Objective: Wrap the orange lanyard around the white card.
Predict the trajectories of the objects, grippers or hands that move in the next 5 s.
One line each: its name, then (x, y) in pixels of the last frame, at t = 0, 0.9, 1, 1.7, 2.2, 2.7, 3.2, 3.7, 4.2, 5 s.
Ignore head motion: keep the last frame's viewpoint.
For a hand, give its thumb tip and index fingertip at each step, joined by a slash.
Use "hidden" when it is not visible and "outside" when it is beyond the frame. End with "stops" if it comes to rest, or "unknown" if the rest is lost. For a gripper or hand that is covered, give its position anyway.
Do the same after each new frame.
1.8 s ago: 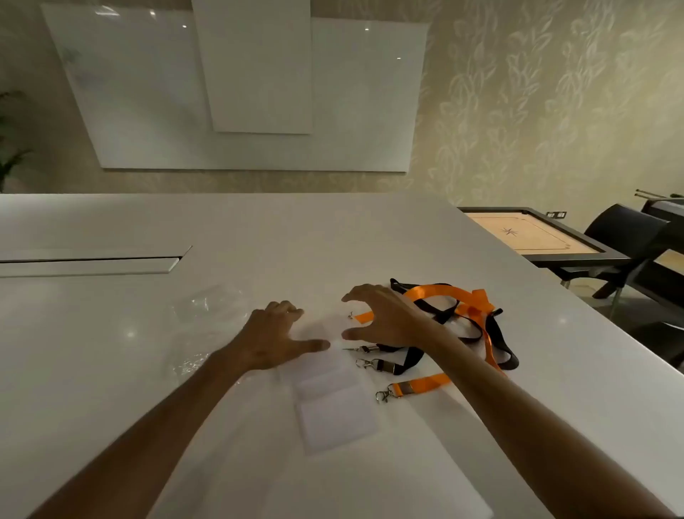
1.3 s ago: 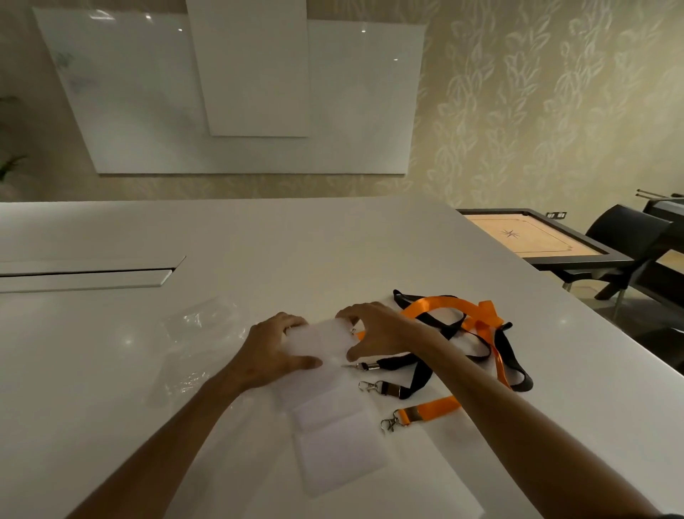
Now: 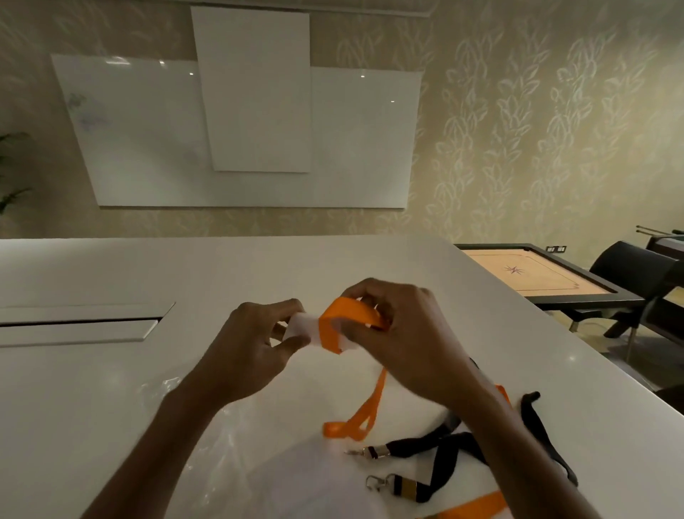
white card holder: (318, 331) (327, 280) (328, 280) (294, 272) (327, 326) (369, 347) (294, 273) (294, 287) (315, 299) (328, 325)
orange lanyard: (347, 317) (322, 317) (321, 338) (312, 305) (351, 310) (362, 342) (302, 281) (303, 292) (325, 302) (341, 322)
left hand: (315, 339)/(309, 325) (315, 317)/(311, 282) (316, 316)/(311, 279) (287, 291)/(271, 272) (316, 338)/(311, 329) (337, 360)/(336, 343) (287, 297)/(282, 276) (297, 308)/(283, 294) (315, 322)/(298, 310) (340, 342)/(343, 276)
right hand: (335, 321)/(336, 303) (337, 347)/(326, 314) (315, 356)/(305, 327) (319, 326)/(331, 364) (381, 276)/(355, 316) (385, 289)/(352, 292) (332, 333)/(313, 332) (339, 337)/(328, 302) (351, 290)/(334, 286) (352, 294)/(338, 293)

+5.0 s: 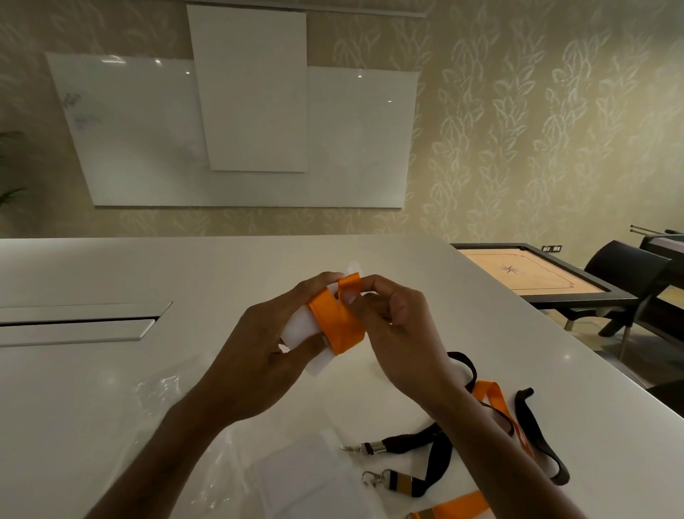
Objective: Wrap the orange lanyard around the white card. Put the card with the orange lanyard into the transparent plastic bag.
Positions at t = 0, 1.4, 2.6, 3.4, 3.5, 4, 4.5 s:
white card holder: (323, 321) (326, 313) (316, 341) (364, 484) (370, 491) outside outside
orange lanyard: (337, 318) (322, 310) (312, 328) (360, 437) (366, 444) (374, 477) outside
white card holder: (323, 505) (323, 505) (323, 505) (323, 505) outside (347, 514) (342, 450)
white card holder: (307, 479) (307, 479) (307, 479) (307, 479) (333, 503) (338, 450) (341, 413)
white card holder: (293, 458) (293, 458) (293, 458) (293, 458) (293, 456) (296, 443) (307, 409)
left hand: (335, 337)/(338, 272) (306, 305)/(317, 284) (298, 306)/(314, 296) outside/(321, 473) outside/(346, 501) outside/(341, 467) (332, 476)/(340, 413)
right hand: (347, 291)/(333, 290) (311, 331)/(322, 299) (313, 324)/(322, 285) (365, 486)/(366, 385) (373, 496)/(371, 391) outside/(378, 415) outside/(349, 460)

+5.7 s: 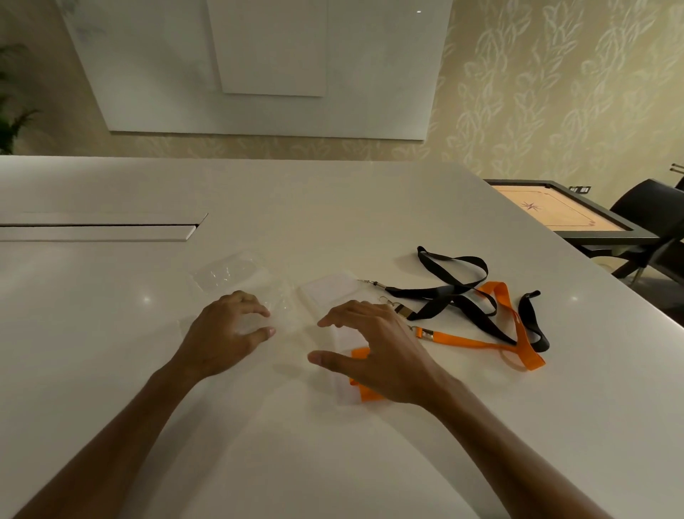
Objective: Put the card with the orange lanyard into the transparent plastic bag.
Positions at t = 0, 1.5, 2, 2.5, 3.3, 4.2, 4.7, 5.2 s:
white card holder: (353, 383) (353, 383) (353, 383) (353, 383) (353, 383) (384, 366) (397, 342) (393, 337)
orange lanyard: (366, 385) (366, 385) (366, 385) (366, 385) (366, 385) (373, 372) (385, 348) (384, 343)
transparent plastic bag: (273, 306) (339, 313) (329, 318) (328, 331) (333, 345) (308, 349) (315, 361) (317, 374)
left hand: (274, 331)/(270, 320) (357, 361)/(340, 314) (359, 354)/(321, 277) (360, 364)/(323, 281) (361, 379)/(342, 296) (339, 384)/(324, 308) (344, 401)/(335, 316) (338, 418)/(338, 329)
right hand: (312, 355)/(318, 324) (364, 310)/(364, 288) (348, 315)/(348, 293) (350, 324)/(343, 320) (342, 343)/(333, 331) (379, 403)/(369, 334) (390, 379)/(386, 314) (387, 372)/(385, 306)

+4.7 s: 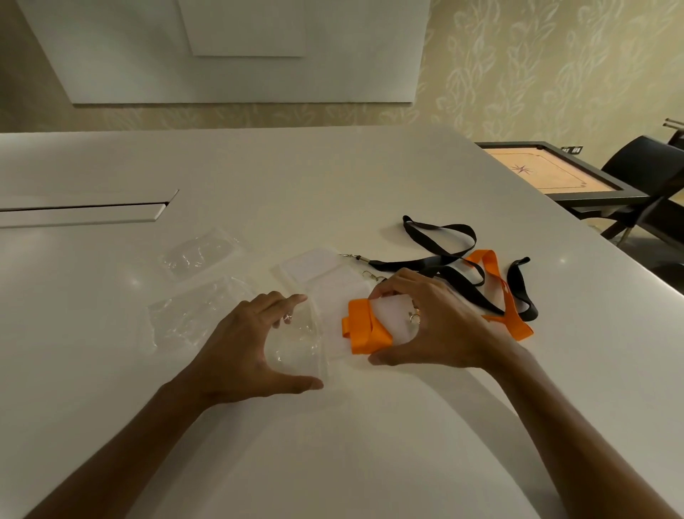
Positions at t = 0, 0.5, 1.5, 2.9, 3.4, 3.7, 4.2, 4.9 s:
white card holder: (371, 325) (367, 320) (339, 337) (301, 325) (301, 356) (302, 367) (306, 364) (305, 357)
orange lanyard: (364, 327) (364, 321) (335, 339) (292, 342) (301, 357) (301, 370) (305, 368) (304, 359)
transparent plastic bag: (295, 342) (298, 356) (302, 344) (301, 323) (299, 350) (299, 364) (304, 360) (301, 353)
left hand: (322, 385)/(312, 296) (317, 402)/(317, 309) (333, 381)/(319, 297) (342, 350)/(305, 270) (286, 295)/(290, 298) (287, 307)/(300, 314) (283, 299)/(287, 281) (277, 295)/(289, 298)
right hand: (371, 358)/(366, 291) (369, 352)/(366, 281) (339, 340)/(335, 298) (323, 327)/(317, 331) (343, 310)/(336, 307) (339, 317)/(332, 315) (343, 313)/(340, 289) (353, 312)/(344, 312)

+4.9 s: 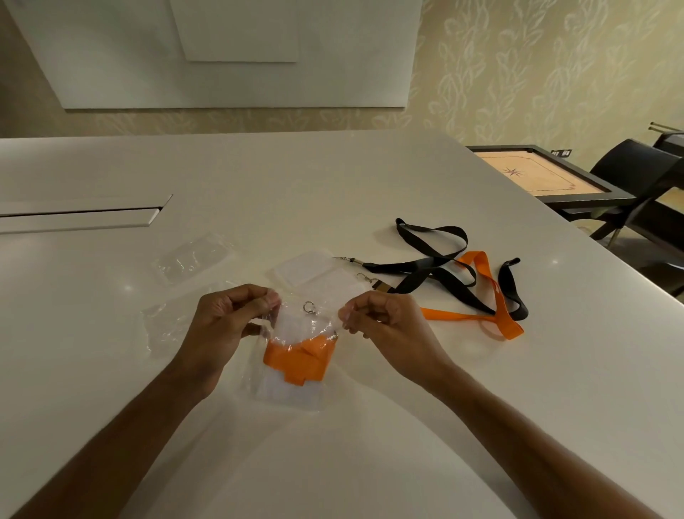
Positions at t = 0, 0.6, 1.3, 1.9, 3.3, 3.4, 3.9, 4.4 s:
white card holder: (298, 357) (302, 361) (306, 364) (300, 360) (313, 351) (316, 350) (294, 330) (282, 319)
orange lanyard: (298, 360) (302, 362) (306, 366) (300, 362) (313, 354) (316, 351) (294, 328) (282, 318)
transparent plastic bag: (295, 355) (299, 359) (304, 361) (297, 355) (312, 347) (314, 345) (293, 332) (280, 319)
left hand: (271, 297)/(283, 300) (274, 300)/(282, 300) (281, 308)/(290, 303) (272, 303)/(282, 301) (272, 297)/(285, 296) (276, 300)/(287, 296) (257, 296)/(261, 292) (274, 297)/(267, 271)
right hand: (347, 314)/(338, 314) (345, 312)/(337, 319) (341, 313)/(335, 316) (342, 311)/(338, 317) (349, 305)/(341, 307) (349, 303)/(342, 305) (298, 388)/(311, 289) (288, 366)/(290, 305)

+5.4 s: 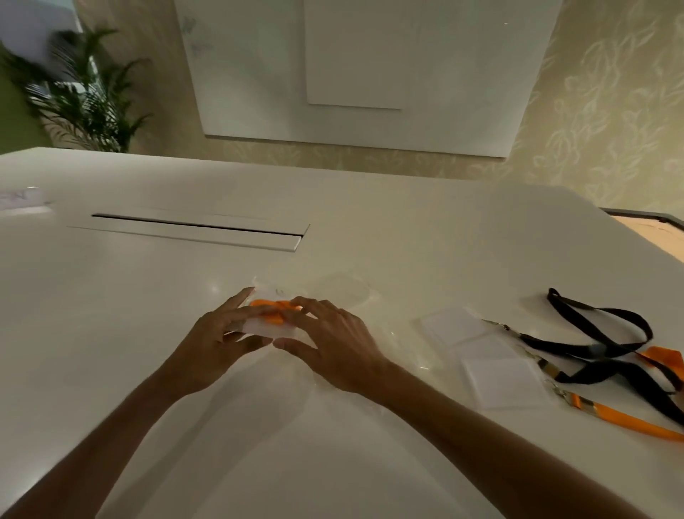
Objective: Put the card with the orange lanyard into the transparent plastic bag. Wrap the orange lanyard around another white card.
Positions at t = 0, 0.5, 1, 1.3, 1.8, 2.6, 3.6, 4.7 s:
white card holder: (271, 314) (218, 305) (160, 273) (121, 259) (105, 248) (108, 243) (108, 243) hidden
orange lanyard: (273, 310) (218, 304) (160, 271) (122, 256) (106, 244) (108, 242) (108, 242) hidden
transparent plastic bag: (270, 309) (218, 299) (162, 270) (125, 256) (109, 246) (110, 242) (110, 242) hidden
white card holder: (504, 382) (504, 382) (504, 382) (504, 382) (504, 382) (504, 382) (498, 383) (460, 303)
orange lanyard: (636, 423) (636, 423) (636, 423) (636, 423) (636, 423) (636, 423) (636, 423) (657, 398)
left hand: (266, 344)/(279, 306) (199, 328)/(211, 294) (129, 282)/(146, 261) (88, 267)/(112, 254) (75, 254)/(88, 236) (189, 295)/(194, 297) (471, 388)/(455, 357) (440, 314)/(437, 287)
right hand: (277, 338)/(280, 308) (217, 325)/(215, 301) (151, 284)/(152, 264) (112, 268)/(118, 251) (92, 256)/(102, 239) (213, 281)/(225, 282) (524, 418)/(505, 354) (503, 330)/(518, 283)

